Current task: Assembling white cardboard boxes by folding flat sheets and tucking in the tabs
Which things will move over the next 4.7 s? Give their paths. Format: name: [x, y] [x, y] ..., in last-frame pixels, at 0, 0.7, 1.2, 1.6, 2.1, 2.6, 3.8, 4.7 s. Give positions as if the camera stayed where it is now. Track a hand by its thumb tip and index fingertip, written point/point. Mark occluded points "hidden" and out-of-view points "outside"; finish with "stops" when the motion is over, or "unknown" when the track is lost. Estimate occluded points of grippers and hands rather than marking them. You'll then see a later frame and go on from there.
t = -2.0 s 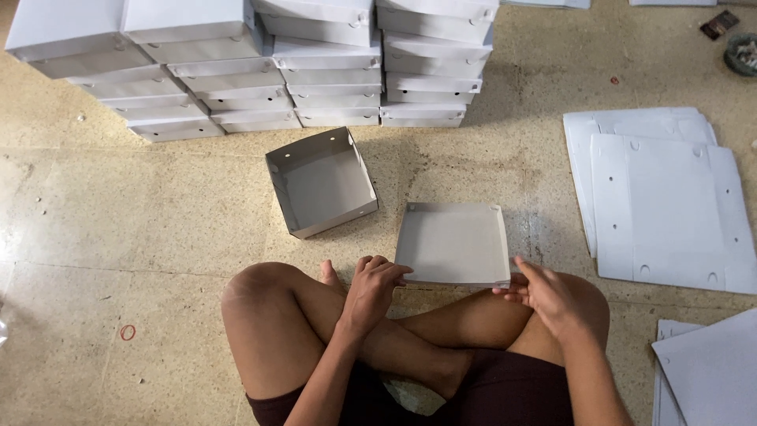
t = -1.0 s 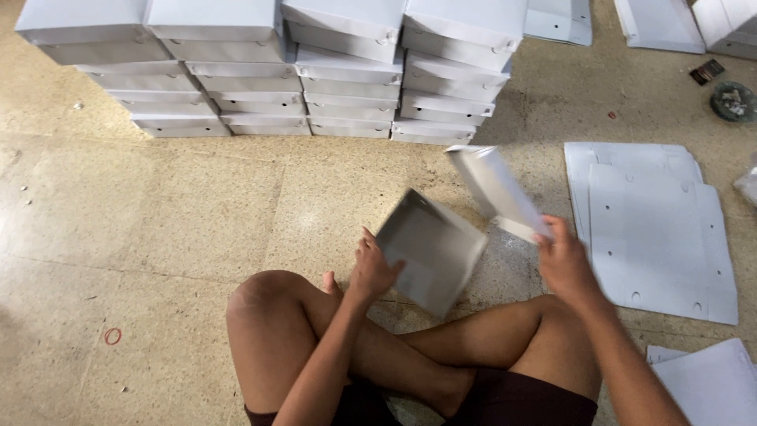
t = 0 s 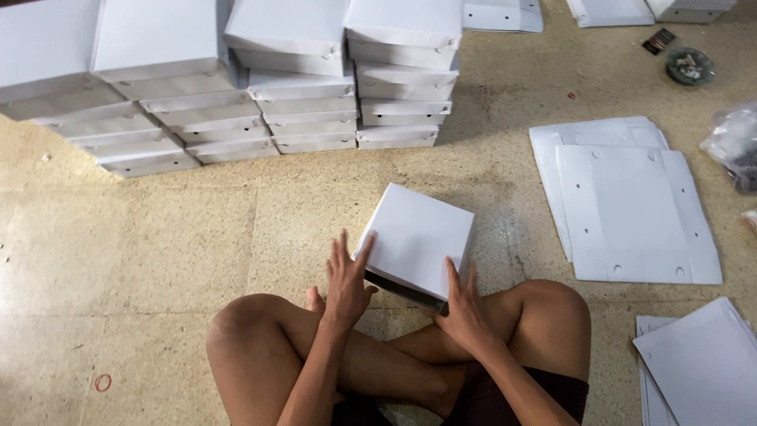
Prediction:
white cardboard box lid: [416, 239] [390, 214] [380, 210] [375, 206] [389, 232] [386, 290] [390, 265] [394, 276]
white cardboard box base: [409, 282] [430, 218] [417, 214] [412, 207] [416, 242] [415, 285] [419, 272] [423, 276]
left hand: [376, 291]/[372, 232] [416, 267]/[394, 227] [405, 270]/[398, 237] [382, 264]/[381, 242] [373, 250]/[369, 231] [375, 263]/[367, 238] [385, 281]/[377, 259] [378, 285]/[380, 252]
right hand: [431, 311]/[449, 255] [432, 271]/[435, 242] [422, 269]/[419, 244] [420, 261]/[421, 241] [436, 242]/[442, 222] [415, 264]/[422, 231] [429, 294]/[425, 270] [440, 300]/[463, 253]

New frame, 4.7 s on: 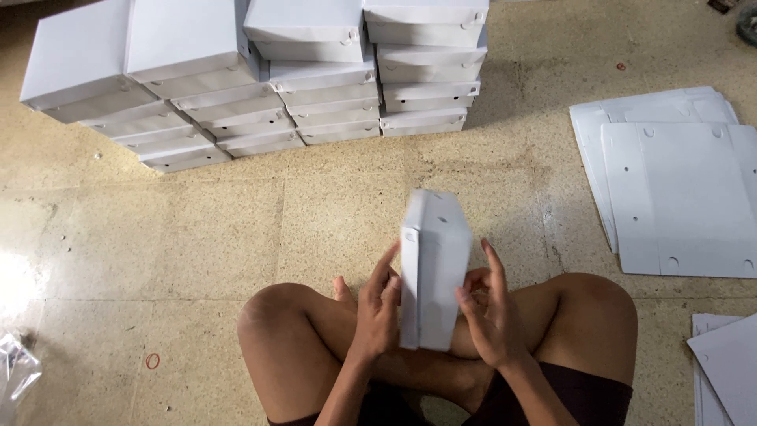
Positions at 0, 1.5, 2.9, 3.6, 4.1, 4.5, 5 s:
white cardboard box lid: [412, 270] [530, 69] [444, 86] [450, 94] stops
white cardboard box base: [441, 270] [525, 111] [443, 127] [449, 136] stops
foldable white cardboard box blank with holes: [691, 199] [691, 199] [691, 199] [664, 202] [661, 201] [701, 166] outside
left hand: [396, 279]/[398, 245] [440, 255]/[429, 234] [456, 257]/[441, 234] [433, 252]/[426, 234] [593, 242]/[590, 216] [605, 259]/[617, 227] [577, 260]/[581, 213]
right hand: [461, 294]/[485, 244] [575, 86]/[583, 70] [487, 104]/[493, 91] [594, 214]/[625, 206] [604, 224]/[601, 227] [747, 210]/[733, 223] outside

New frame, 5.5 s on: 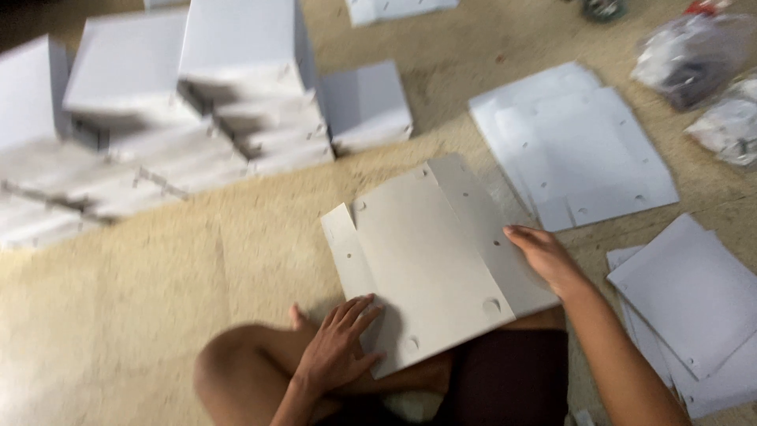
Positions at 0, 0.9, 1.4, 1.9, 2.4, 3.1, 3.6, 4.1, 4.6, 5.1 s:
foldable white cardboard box blank with holes: [428, 260] [388, 256] [373, 265] [351, 255] [339, 255] [326, 251] [327, 243] [330, 237] [327, 240] [346, 258]
left hand: [380, 353]/[380, 304] [305, 297]/[315, 294] [356, 319]/[364, 314] [357, 311]/[362, 295] [387, 284]/[390, 273] [378, 281]/[376, 276] [370, 268]/[372, 265] [379, 283]/[381, 269] [375, 279]/[381, 271] [388, 307]/[392, 308]
right hand: [507, 232]/[507, 231] [507, 268]/[488, 266] [437, 277]/[448, 275] [410, 299]/[410, 255] [380, 284]/[400, 256] [391, 288]/[392, 257] [385, 275]/[394, 265] [390, 266]/[394, 267] [382, 275]/[390, 269] [395, 247]/[404, 243]

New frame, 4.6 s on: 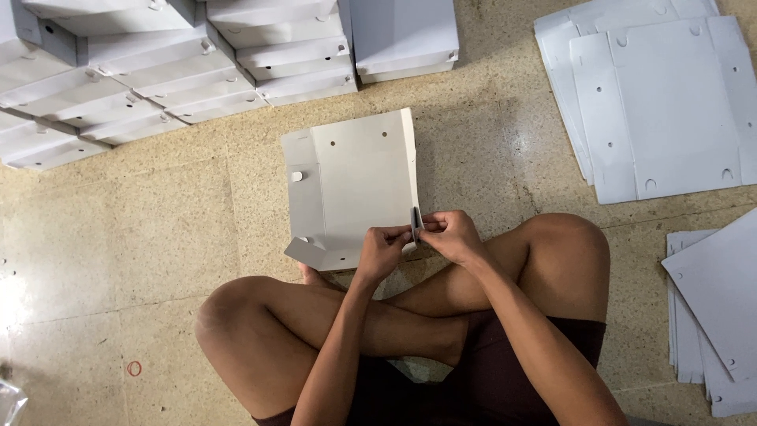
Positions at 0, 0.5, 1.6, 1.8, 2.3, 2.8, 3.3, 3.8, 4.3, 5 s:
foldable white cardboard box blank with holes: [354, 189] [371, 212] [353, 234] [351, 233] [350, 232] [353, 231] [353, 226] [352, 226] [356, 225] [407, 199]
left hand: [404, 237]/[411, 227] [414, 265]/[419, 267] [413, 211]/[414, 197] [408, 205]/[412, 196] [403, 206]/[410, 200] [409, 201]/[415, 203] [412, 200]/[411, 190] [419, 202]/[411, 188] [429, 205]/[421, 193] [368, 199]/[346, 169]
right hand: [412, 233]/[420, 225] [429, 202]/[438, 197] [431, 207]/[434, 202] [430, 204]/[431, 198] [423, 205]/[426, 199] [423, 204]/[429, 197] [429, 200]/[430, 188] [425, 199]/[427, 194] [434, 214]/[424, 197] [460, 196]/[464, 173]

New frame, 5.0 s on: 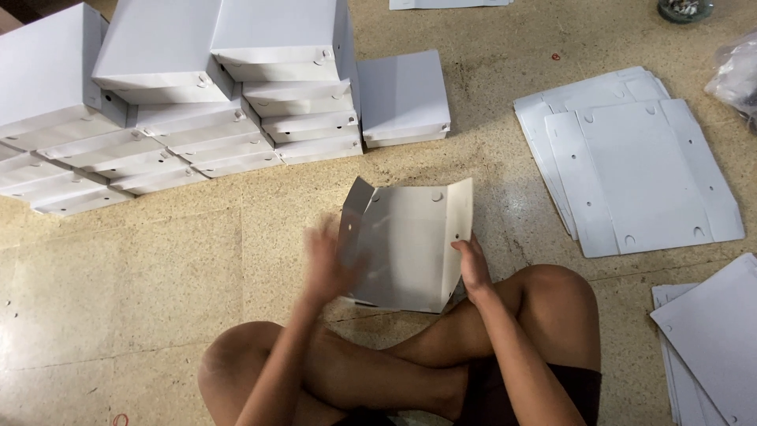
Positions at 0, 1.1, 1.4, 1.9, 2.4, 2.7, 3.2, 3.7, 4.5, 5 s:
foldable white cardboard box blank with holes: [406, 248] [391, 275] [388, 283] [376, 228] [361, 251] [357, 251] [356, 250] [354, 248] [373, 272] [376, 279]
left hand: [371, 248]/[351, 221] [334, 224]/[353, 225] [340, 218]/[344, 211] [407, 281]/[402, 244] [409, 284]/[409, 286] [417, 290]/[408, 276] [412, 281]/[409, 272] [406, 281]/[407, 272] [422, 233]/[401, 237] [421, 257]/[423, 245]
right hand: [455, 246]/[458, 225] [456, 225]/[442, 225] [452, 234]/[466, 205] [423, 257]/[436, 254] [424, 268]/[424, 272] [416, 271]/[419, 263] [416, 269]/[417, 263] [414, 273]/[417, 261] [430, 251]/[428, 241] [436, 248]/[431, 254]

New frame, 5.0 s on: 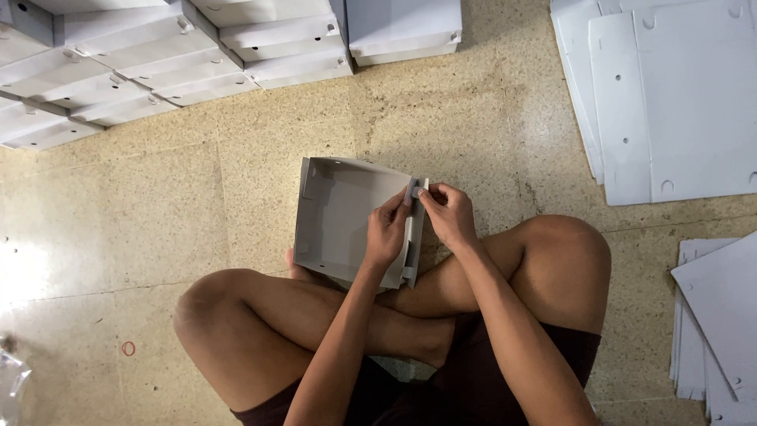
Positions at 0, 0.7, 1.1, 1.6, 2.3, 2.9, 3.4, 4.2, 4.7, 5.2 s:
foldable white cardboard box blank with holes: [357, 222] [338, 225] [337, 222] [352, 214] [350, 193] [321, 213] [326, 207] [336, 206] [377, 195] [377, 195]
left hand: [406, 200]/[410, 186] [402, 194]/[408, 187] [406, 195]/[404, 178] [422, 211]/[428, 196] [346, 226]/[356, 217] [352, 234]/[355, 234] [353, 233]/[356, 233] [356, 237]/[360, 237] [355, 234]/[362, 231] [347, 223]/[353, 213]
right hand: [426, 189]/[422, 195] [422, 188]/[417, 196] [417, 192]/[424, 191] [431, 210]/[426, 173] [422, 214]/[423, 215] [409, 223]/[407, 210] [360, 222]/[366, 222] [341, 229]/[338, 213] unknown

